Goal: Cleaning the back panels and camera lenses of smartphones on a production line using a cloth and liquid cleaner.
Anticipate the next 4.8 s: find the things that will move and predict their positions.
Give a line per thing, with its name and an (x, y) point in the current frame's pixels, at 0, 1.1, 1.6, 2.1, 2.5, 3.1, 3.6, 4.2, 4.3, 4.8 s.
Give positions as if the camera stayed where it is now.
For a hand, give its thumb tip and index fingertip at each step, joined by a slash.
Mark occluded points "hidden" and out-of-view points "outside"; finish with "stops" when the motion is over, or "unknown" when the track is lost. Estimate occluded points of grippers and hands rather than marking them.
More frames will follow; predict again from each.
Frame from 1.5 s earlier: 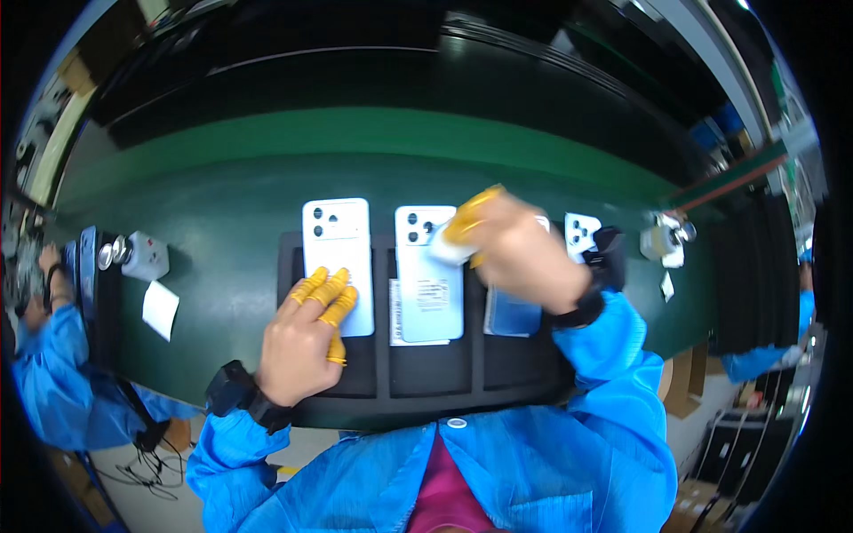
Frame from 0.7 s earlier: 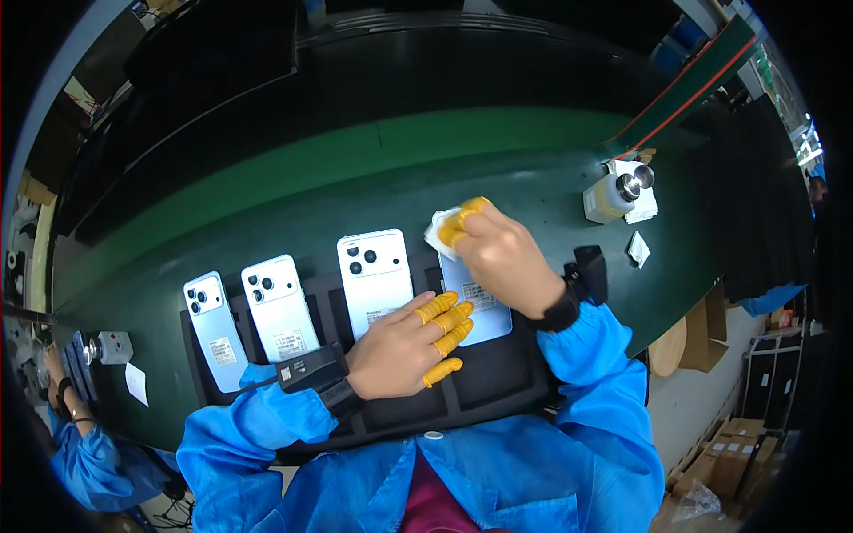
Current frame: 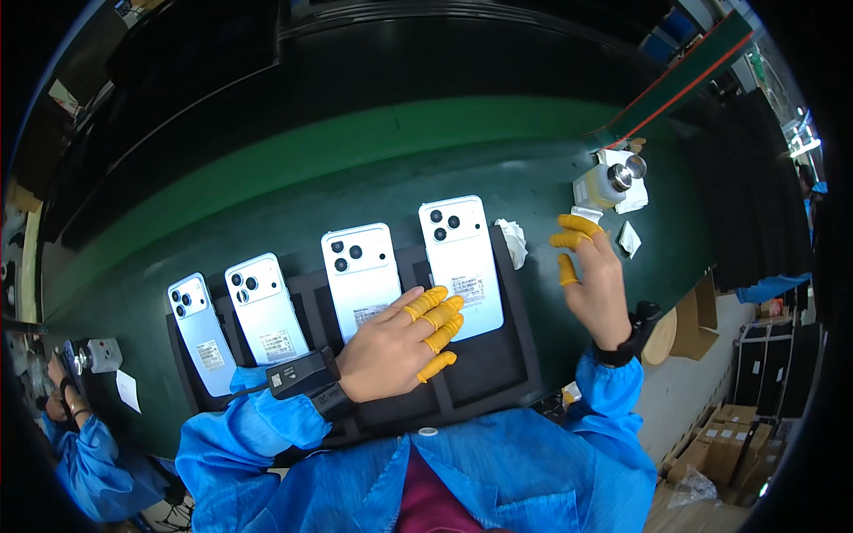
white cleaning cloth: (512, 243) (548, 242) (491, 300) (471, 354) (464, 363) (438, 369) (435, 386) (433, 386) (430, 377) (461, 353)
left hand: (447, 359)/(457, 320) (446, 350)/(457, 316) (437, 312)/(444, 257) (456, 385)/(453, 360) (383, 381)/(411, 355) (403, 345)/(412, 324) (427, 396)/(423, 346) (423, 372)/(408, 342) (420, 355)/(409, 328) (438, 359)/(422, 318)
right hand: (566, 262)/(562, 242) (605, 259)/(549, 218) (487, 328)/(489, 282) (486, 372)/(449, 308) (491, 350)/(454, 297) (467, 392)/(453, 303) (446, 392)/(455, 353) (442, 393)/(467, 358) (431, 410)/(437, 390) (484, 330)/(468, 295)

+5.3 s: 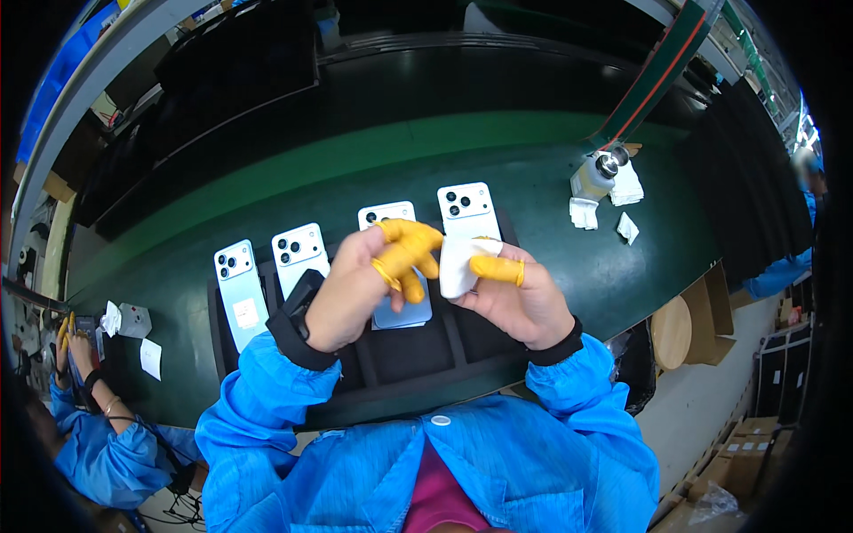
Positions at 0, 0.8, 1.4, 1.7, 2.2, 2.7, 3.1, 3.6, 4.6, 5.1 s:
white cleaning cloth: (464, 264) (479, 194) (454, 216) (452, 214) (461, 230) (475, 228) (484, 237) (463, 240) (487, 245) (495, 229)
left hand: (421, 238)/(434, 248) (203, 134)/(195, 113) (454, 350)/(469, 307) (456, 348)/(467, 301) (460, 342)/(466, 303) (458, 343)/(473, 295) (456, 342)/(475, 298) (448, 347)/(464, 310) (451, 341)/(468, 303) (451, 340)/(467, 302)
right hand: (487, 253)/(458, 234) (498, 203)/(490, 190) (474, 241)/(459, 214) (469, 240)/(457, 211) (475, 258)/(474, 244) (493, 251)/(482, 231) (509, 255)/(494, 234) (480, 266)/(472, 249) (510, 264)/(508, 256) (495, 243)/(489, 225)

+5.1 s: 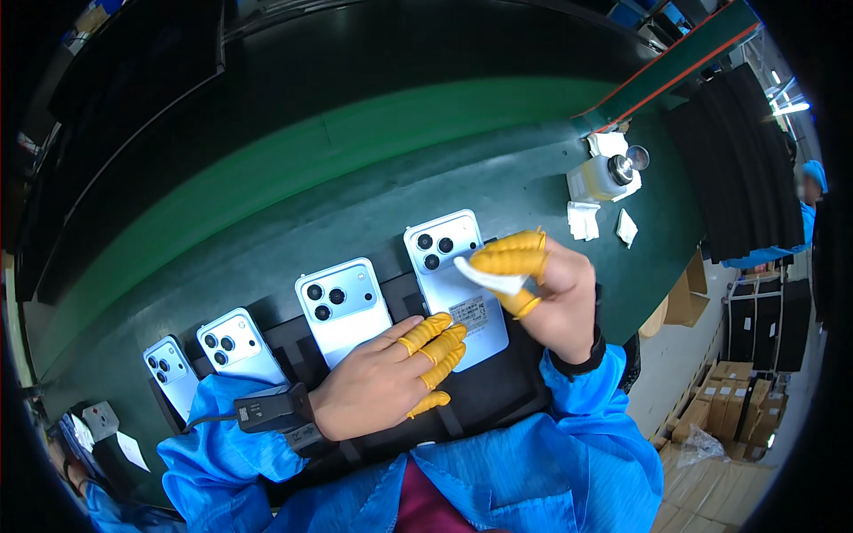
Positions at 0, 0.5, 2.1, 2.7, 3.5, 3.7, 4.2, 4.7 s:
white cleaning cloth: (489, 277) (493, 286) (429, 415) (428, 415) (455, 413) (463, 441) (430, 424) (639, 182)
left hand: (441, 401)/(453, 353) (444, 389)/(462, 341) (415, 430)/(408, 375) (404, 437)/(376, 356) (410, 440)/(401, 386) (428, 467)/(437, 438) (415, 423)/(404, 381) unknown
right hand: (489, 294)/(482, 275) (495, 304)/(508, 263) (504, 356)/(476, 307) (451, 416)/(461, 330) (462, 400)/(442, 358) (464, 407)/(421, 368) (474, 444)/(404, 371) (641, 193)/(647, 176)

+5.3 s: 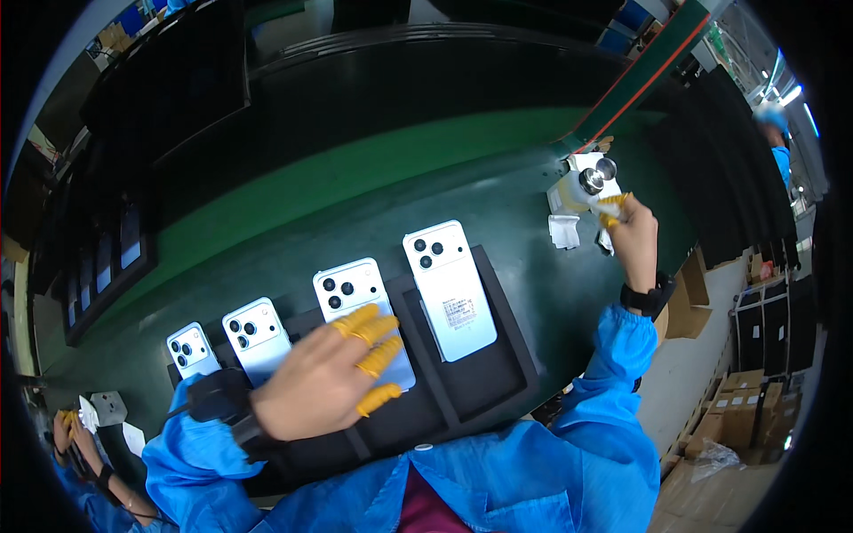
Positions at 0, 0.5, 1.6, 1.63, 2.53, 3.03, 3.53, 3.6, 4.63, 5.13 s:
white cleaning cloth: (606, 211) (529, 228) (331, 289) (334, 288) (346, 283) (339, 304) (405, 290) (391, 296) (275, 335) hidden
left hand: (383, 392)/(393, 344) (436, 402)/(452, 352) (441, 394)/(459, 352) (441, 392)/(459, 351) (442, 370)/(459, 345) (442, 369)/(454, 351) (413, 425)/(429, 378) (381, 431)/(390, 385) (322, 434)/(334, 391) (278, 436)/(250, 393)
right hand: (605, 212)/(608, 200) (544, 240)/(537, 223) (372, 317)/(338, 304) (374, 319)/(341, 305) (383, 302)/(356, 292) (388, 328)/(353, 316) (435, 302)/(420, 292) (415, 308)/(400, 299) (312, 361)/(285, 353) (199, 336)/(185, 335)

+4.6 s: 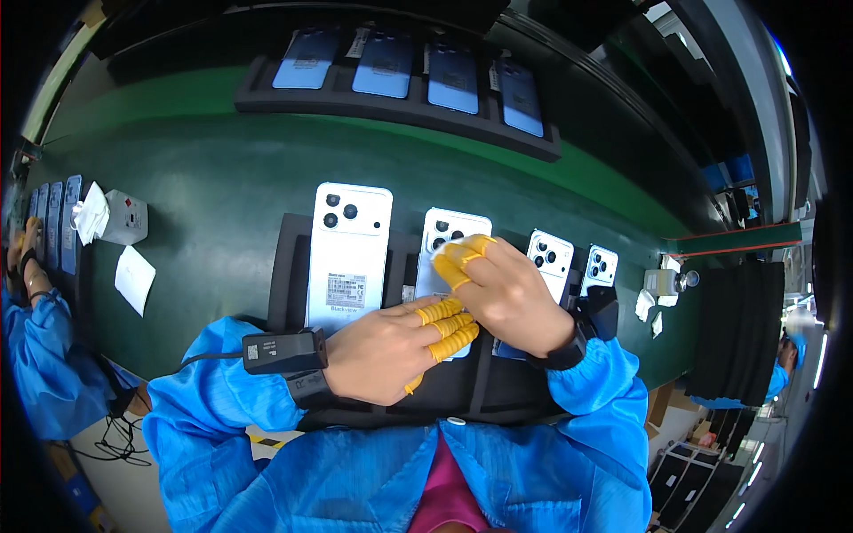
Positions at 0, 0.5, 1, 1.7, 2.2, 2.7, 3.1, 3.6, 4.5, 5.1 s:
white cleaning cloth: (443, 253) hidden hidden (317, 203) (540, 259) hidden (781, 112) hidden hidden hidden
light blue smartphone: (348, 261) (348, 261) (348, 261) (348, 261) (348, 261) (348, 261) (348, 261) (348, 261) (396, 394) (318, 350)
light blue smartphone: (596, 289) (596, 289) (596, 289) (596, 289) (596, 289) (596, 289) (596, 289) (576, 291) (626, 400) (637, 359)
left hand: (409, 369)/(453, 332) (370, 356)/(381, 298) (353, 351)/(378, 298) (344, 349)/(376, 296) (330, 330)/(367, 286) (321, 323)/(352, 284) (327, 324)/(354, 284) (329, 316)/(351, 275) (379, 388)/(372, 348) (293, 308)/(213, 235)
right hand: (466, 297)/(448, 276) (362, 206)/(344, 196) (380, 256)/(373, 247) (347, 225)/(338, 216) (565, 279)/(553, 273) unknown

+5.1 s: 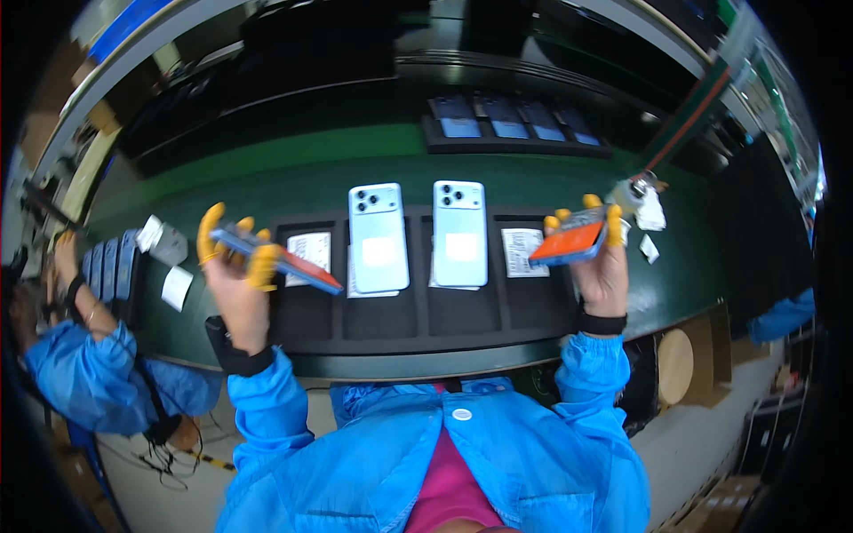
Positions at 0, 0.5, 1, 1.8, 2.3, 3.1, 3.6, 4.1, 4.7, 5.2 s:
light blue smartphone: (276, 259) (269, 254) (297, 238) (293, 280) stops
light blue smartphone: (378, 237) (378, 237) (378, 237) (378, 237) (399, 237) (420, 267) (327, 210) (374, 222) (373, 226) (364, 241)
light blue smartphone: (460, 235) (460, 235) (460, 235) (463, 238) (479, 244) (470, 260) (524, 213) (517, 212) (472, 252) (464, 284)
light blue smartphone: (570, 239) (589, 223) (542, 251) (531, 280) stops
left hand: (268, 244)/(225, 212) (223, 240)/(275, 235) (266, 233)/(307, 218) (342, 225)/(298, 188) (424, 237)/(391, 161) (428, 310)/(436, 230) (270, 196)/(294, 183) (319, 205)/(370, 211) (314, 208)/(364, 213) (368, 219)/(322, 173)
right hand: (613, 215)/(586, 200) (601, 214)/(570, 210) (533, 242)/(566, 186) (435, 203)/(469, 169) (458, 280)/(494, 180) (454, 307)/(469, 219) (572, 193)/(535, 192) (553, 193)/(515, 197) (456, 242)/(500, 178) (513, 258)/(539, 222)

